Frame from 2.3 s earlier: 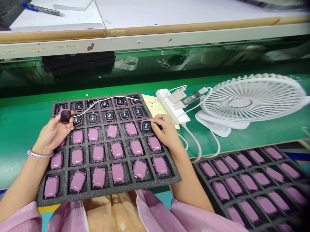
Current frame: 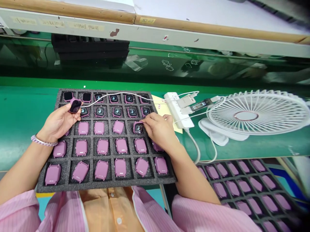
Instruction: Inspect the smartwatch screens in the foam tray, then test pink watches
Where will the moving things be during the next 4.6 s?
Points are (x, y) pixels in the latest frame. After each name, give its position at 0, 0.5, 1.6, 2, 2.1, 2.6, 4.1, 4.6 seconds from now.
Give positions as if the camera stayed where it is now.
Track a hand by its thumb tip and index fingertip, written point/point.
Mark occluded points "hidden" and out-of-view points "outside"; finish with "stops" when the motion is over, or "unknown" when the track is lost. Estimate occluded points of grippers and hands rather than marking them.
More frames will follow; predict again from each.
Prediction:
pink smartwatch: (76, 106) (75, 106) (76, 107) (75, 107) (74, 107) (72, 105) (56, 98) (54, 98)
white charging cable: (168, 144) (164, 138) (162, 132) (153, 141) (148, 140) (147, 132) (144, 139) (146, 138)
white charging cable: (119, 93) (117, 93) (116, 94) (115, 95) (114, 96) (113, 96) (103, 98) (104, 100)
left hand: (74, 102)/(79, 103) (74, 103)/(79, 104) (75, 104)/(79, 105) (74, 104)/(78, 106) (73, 103)/(77, 106) (69, 101)/(75, 104) (53, 95)/(59, 98) (49, 93)/(59, 95)
right hand: (144, 121)/(140, 123) (124, 130)/(122, 133) (124, 122)/(121, 125) (110, 125)/(109, 129) (106, 129)/(106, 134) (106, 124)/(103, 126) (90, 126)/(91, 131) (91, 123)/(92, 126)

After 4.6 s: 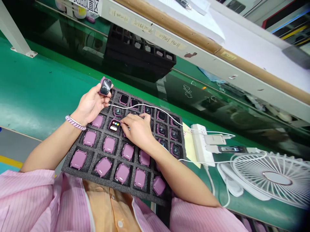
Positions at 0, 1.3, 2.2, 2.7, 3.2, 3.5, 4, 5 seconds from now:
pink smartwatch: (106, 86) (93, 85) (96, 86) (94, 86) (93, 84) (94, 85) (100, 88) (100, 87)
white charging cable: (182, 160) (156, 137) (155, 135) (155, 136) (155, 135) (155, 136) (157, 140) (152, 148)
white charging cable: (150, 106) (142, 105) stops
left hand: (104, 80)/(111, 86) (90, 82)/(97, 84) (94, 81)/(96, 87) (92, 80)/(95, 86) (91, 79)/(94, 84) (92, 80)/(95, 86) (98, 83)/(100, 90) (99, 79)/(100, 88)
right hand: (121, 122)/(119, 125) (106, 118)/(103, 120) (106, 122)/(102, 125) (108, 118)/(98, 114) (104, 119)/(102, 122) (105, 120)/(103, 122) (110, 118)/(109, 122) (101, 134)/(100, 137)

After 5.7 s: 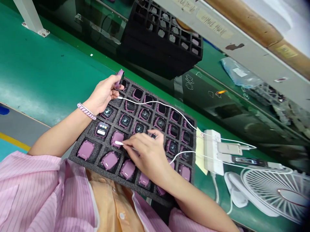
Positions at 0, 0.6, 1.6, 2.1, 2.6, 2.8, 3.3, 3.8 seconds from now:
pink smartwatch: (120, 79) (123, 84) (136, 100) (130, 96) (131, 97) (130, 97) (129, 95) (127, 94)
pink smartwatch: hidden hidden (144, 154) (136, 147) stops
white charging cable: (180, 153) (184, 153) (202, 153) (194, 155) (198, 154) (221, 157) (211, 158) (212, 158)
white charging cable: (161, 102) (164, 102) (178, 105) (177, 105) (179, 105) (181, 105) (185, 106) (188, 106)
left hand: (122, 74)/(118, 81) (123, 74)/(131, 82) (141, 100)/(139, 99) (132, 87)/(136, 92) (133, 89)/(137, 95) (134, 89)/(138, 96) (131, 87)/(137, 94) (126, 87)/(137, 93)
right hand: (126, 140)/(123, 144) (130, 136)/(124, 137) (153, 151)/(147, 155) (146, 143)/(140, 145) (151, 139)/(146, 145) (176, 150)/(170, 153) (173, 157)/(165, 158) (166, 152)/(157, 154)

